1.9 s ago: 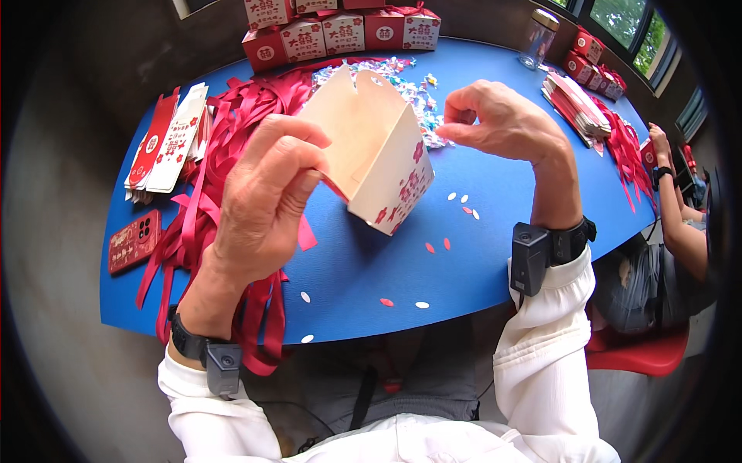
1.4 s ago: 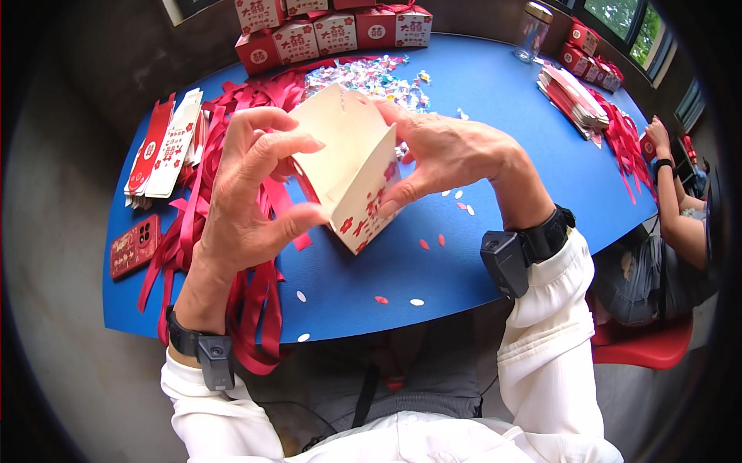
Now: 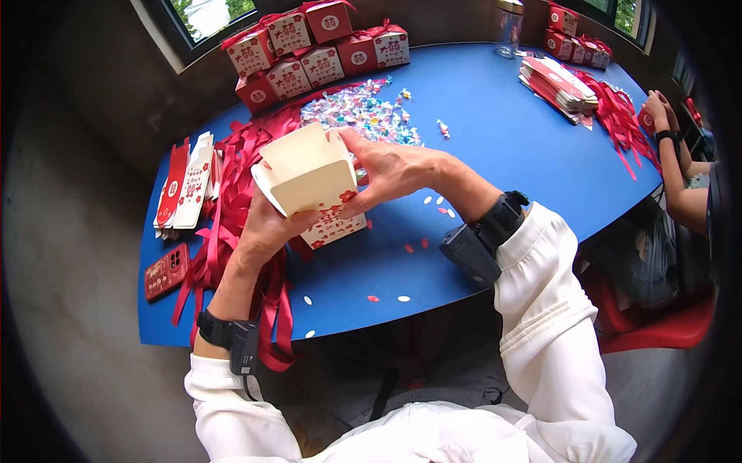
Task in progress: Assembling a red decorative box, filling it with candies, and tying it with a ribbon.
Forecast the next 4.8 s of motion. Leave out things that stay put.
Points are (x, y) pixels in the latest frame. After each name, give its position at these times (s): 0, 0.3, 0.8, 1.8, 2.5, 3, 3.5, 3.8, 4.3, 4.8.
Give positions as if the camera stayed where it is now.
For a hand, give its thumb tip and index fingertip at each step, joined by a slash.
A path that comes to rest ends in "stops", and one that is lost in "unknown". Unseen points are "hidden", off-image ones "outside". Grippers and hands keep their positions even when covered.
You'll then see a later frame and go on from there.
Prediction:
red and white decorative gift box: (313, 185) (314, 190) (330, 194) (325, 193) (318, 187) stops
green wrapped candy: hidden hidden (392, 165) (318, 201) hidden hidden hidden hidden hidden hidden
left hand: (317, 217)/(291, 155) (311, 228)/(282, 160) (337, 252)/(288, 161) (333, 245)/(286, 156) (327, 230)/(282, 152) stops
right hand: (347, 212)/(326, 136) (389, 138)/(388, 131) (390, 161)/(390, 154) (366, 126)/(365, 118) (316, 128)/(315, 113) (366, 126)/(367, 123) (391, 157)/(395, 154) (370, 108)/(373, 105) (346, 111)/(346, 109) (404, 153)/(405, 145)

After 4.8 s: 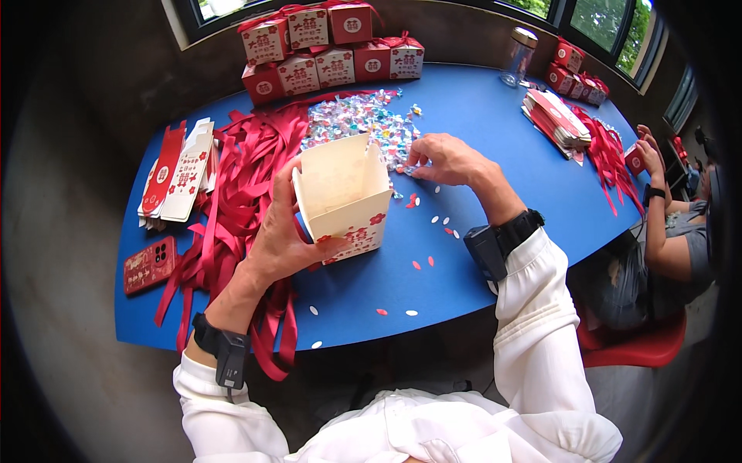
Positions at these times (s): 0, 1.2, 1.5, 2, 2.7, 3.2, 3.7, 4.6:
clear wrapped candy: hidden hidden (399, 161) (347, 205) hidden hidden hidden hidden
right hand: (414, 170)/(415, 163) (396, 146)/(399, 142) (401, 157)/(405, 150) (370, 164)/(366, 155) (413, 174)/(419, 166) (396, 130)/(402, 129) (371, 166)/(371, 164) (395, 124)/(397, 118)

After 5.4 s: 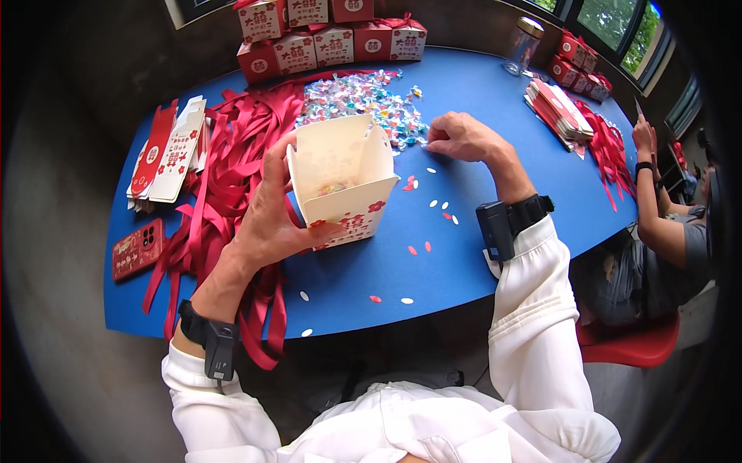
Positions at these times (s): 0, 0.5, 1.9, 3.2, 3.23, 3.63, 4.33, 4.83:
orange-pink wrapped candy: (424, 145) (410, 120) (373, 123) (384, 120) (384, 118) (378, 125) (386, 129) (384, 107)
left hand: (337, 230)/(300, 131) (338, 227)/(298, 128) (367, 113)/(363, 106) (374, 105)/(370, 104) (376, 105)/(368, 99) (374, 115)/(369, 120) (376, 117)/(374, 108) (319, 187)/(292, 52)
right hand: (427, 143)/(432, 138) (408, 109)/(406, 115) (371, 133)/(378, 71) (395, 119)/(392, 82) (394, 120)/(392, 81) (384, 129)/(387, 97) (406, 116)/(368, 113) (392, 102)/(377, 93)

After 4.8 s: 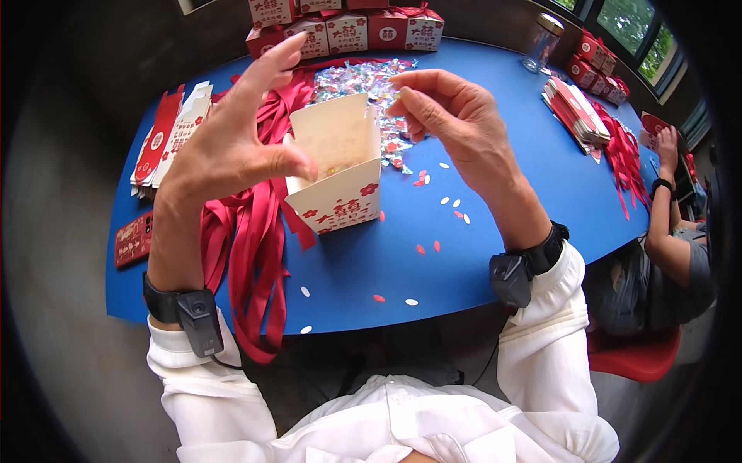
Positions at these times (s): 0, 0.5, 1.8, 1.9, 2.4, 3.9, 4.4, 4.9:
red and white decorative gift box: (336, 168) (335, 174) (346, 167) (346, 167) (346, 169) (319, 167) (345, 182) (339, 181)
orange-pink wrapped candy: (395, 97) (343, 160) hidden hidden hidden hidden hidden hidden
left hand: (320, 182)/(296, 35) (356, 225)/(301, 95) (353, 231)/(298, 105) (354, 231)/(299, 105) (354, 231)/(301, 104) (324, 219)/(277, 99) (345, 267)/(307, 118) (329, 224)/(287, 111)
right hand: (404, 92)/(388, 82) (354, 137)/(332, 120) (423, 82)/(420, 77) (429, 88)/(427, 83) (440, 118)/(444, 113) (399, 98)/(386, 94) (362, 182)/(361, 144) (365, 188)/(397, 164)

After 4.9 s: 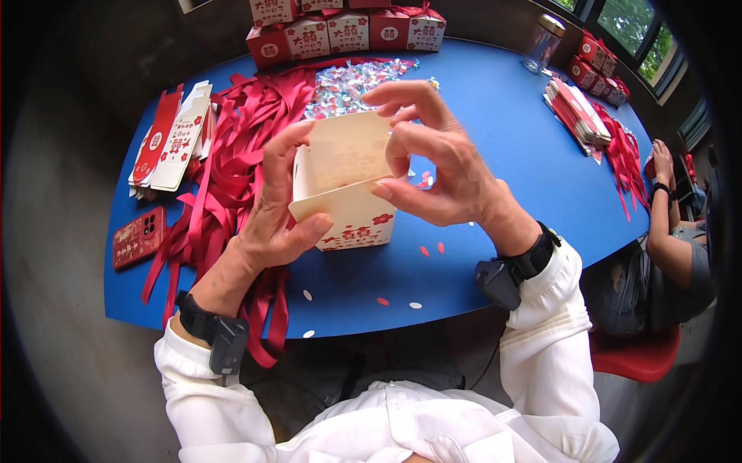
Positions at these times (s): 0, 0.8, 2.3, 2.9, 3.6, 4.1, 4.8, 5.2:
red and white decorative gift box: (345, 183) (344, 204) (347, 196) (353, 207) (353, 194) (352, 192) stops
blue wrapped candy: hidden hidden (426, 137) (340, 188) hidden hidden hidden hidden
left hand: (335, 226)/(291, 111) (325, 223)/(311, 177) (308, 187)/(294, 190) (331, 204)/(325, 181) (332, 209)/(325, 187) (337, 204)/(329, 176) (343, 206)/(329, 151) (326, 193)/(310, 135)
right hand: (372, 190)/(404, 166) (368, 221)/(368, 208) (429, 138)/(439, 134) (358, 187)/(354, 168) (433, 110)/(445, 109) (437, 108)/(440, 102) (371, 178)/(367, 131) (367, 179)/(360, 132)

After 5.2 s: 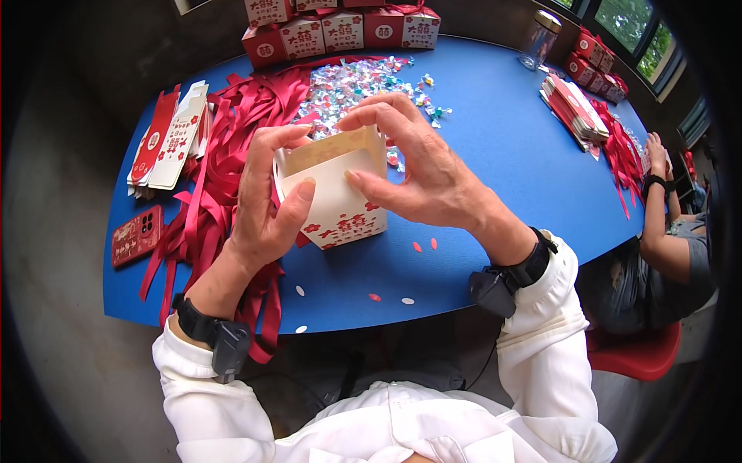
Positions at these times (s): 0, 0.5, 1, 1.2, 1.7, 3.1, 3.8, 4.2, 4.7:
left hand: (316, 188)/(299, 131) (334, 195)/(301, 120) (320, 197)/(311, 118) (321, 199)/(312, 119) (330, 197)/(312, 120) (350, 204)/(324, 127) (351, 213)/(327, 135) (352, 221)/(328, 139) (361, 221)/(324, 142)
right hand: (356, 174)/(348, 128) (358, 190)/(359, 158) (363, 181)/(336, 123) (368, 193)/(332, 134) (364, 209)/(353, 166) (350, 193)/(343, 105) (344, 205)/(341, 129) (349, 194)/(343, 130) (360, 206)/(344, 133)

